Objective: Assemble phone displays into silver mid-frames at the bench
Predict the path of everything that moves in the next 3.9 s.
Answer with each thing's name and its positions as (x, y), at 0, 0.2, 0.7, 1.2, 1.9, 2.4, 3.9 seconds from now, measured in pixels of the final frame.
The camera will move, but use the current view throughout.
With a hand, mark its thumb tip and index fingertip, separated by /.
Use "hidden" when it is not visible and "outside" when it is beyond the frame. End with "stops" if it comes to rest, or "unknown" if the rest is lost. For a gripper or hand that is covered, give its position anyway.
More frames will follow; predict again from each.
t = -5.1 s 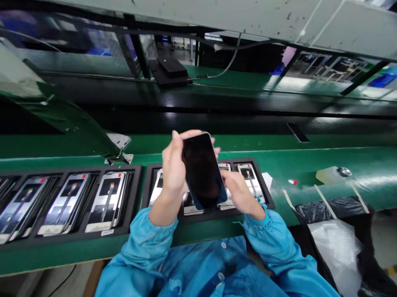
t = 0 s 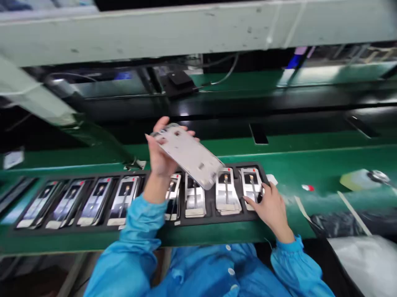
silver phone mid-frame: (188, 155) (196, 184) (181, 198) (181, 198) (196, 177) stops
phone display panel with flex cable: (252, 186) (251, 185) (257, 183) (249, 174) (224, 153) (213, 149) (208, 151)
left hand: (141, 130)/(163, 119) (159, 141)/(193, 129) (168, 154)/(205, 153) (165, 154)/(201, 155) (167, 146)/(204, 140) stops
right hand: (247, 196)/(260, 185) (250, 195)/(260, 185) (253, 191)/(258, 195) (256, 183)/(261, 197) (240, 162)/(239, 161) (228, 163)/(227, 161) (209, 146)/(205, 133)

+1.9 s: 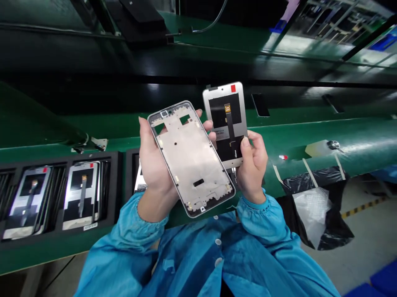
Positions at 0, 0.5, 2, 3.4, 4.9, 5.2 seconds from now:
silver phone mid-frame: (191, 158) (191, 157) (193, 155) hidden (192, 185) (170, 185)
phone display panel with flex cable: (226, 125) (212, 121) (205, 124) hidden (258, 153) (248, 157)
right hand: (244, 137)/(238, 136) (231, 138)/(225, 136) (214, 114)/(201, 97) (283, 146)/(291, 155) (258, 166)/(238, 163) unknown

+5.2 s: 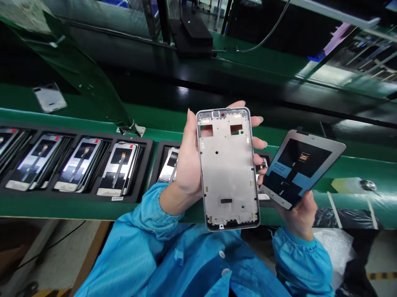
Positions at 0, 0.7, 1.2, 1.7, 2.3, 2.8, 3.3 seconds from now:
silver phone mid-frame: (228, 168) (218, 141) (237, 140) (253, 156) (242, 153) (249, 166) (262, 194)
phone display panel with flex cable: (282, 168) (257, 171) (263, 148) (256, 150) (247, 154) (249, 166) (261, 196)
left hand: (188, 99)/(250, 106) (181, 90)/(217, 88) (226, 108)/(229, 97) (254, 151)/(251, 120) (257, 159)/(257, 126) (246, 123)/(260, 133) (285, 166)/(291, 177)

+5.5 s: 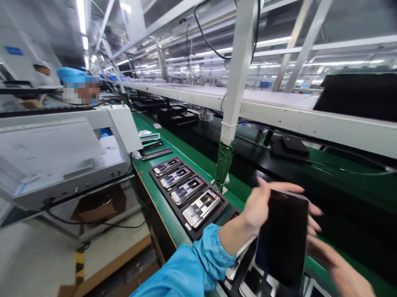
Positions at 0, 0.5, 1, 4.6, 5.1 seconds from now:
silver phone mid-frame: (283, 241) (305, 294) hidden outside outside
phone display panel with flex cable: (283, 241) (305, 294) hidden outside outside
left hand: (267, 176)/(311, 192) (359, 251)/(373, 287) unknown

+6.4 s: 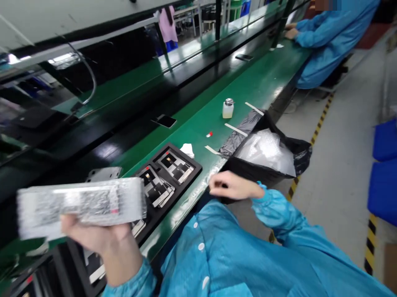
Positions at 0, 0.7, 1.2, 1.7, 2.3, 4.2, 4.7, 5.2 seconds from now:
stack of bubble-wrap sleeves: (84, 206) (155, 158) (169, 158) (169, 156) (169, 154) hidden hidden (235, 171)
left hand: (75, 204)/(88, 195) (140, 160)/(141, 154) (165, 167)/(156, 151) (161, 159)/(159, 145) (156, 157)/(150, 143) (181, 163)/(187, 166) (177, 161)/(182, 164) (173, 160)/(183, 160)
right hand: (211, 188)/(219, 187) (192, 149)/(184, 135) (165, 163)/(161, 148) (163, 153)/(151, 140) (159, 152)/(158, 137) unknown

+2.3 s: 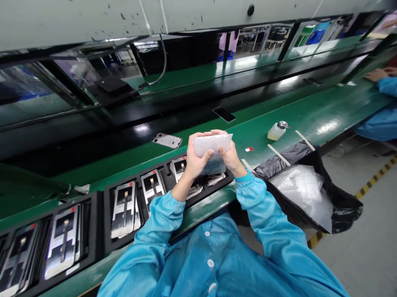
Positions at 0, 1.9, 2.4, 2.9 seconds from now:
stack of bubble-wrap sleeves: (212, 151) hidden hidden (261, 193)
left hand: (212, 151)/(203, 135) (214, 164)/(218, 168) (211, 160)/(214, 164) (208, 158)/(215, 161)

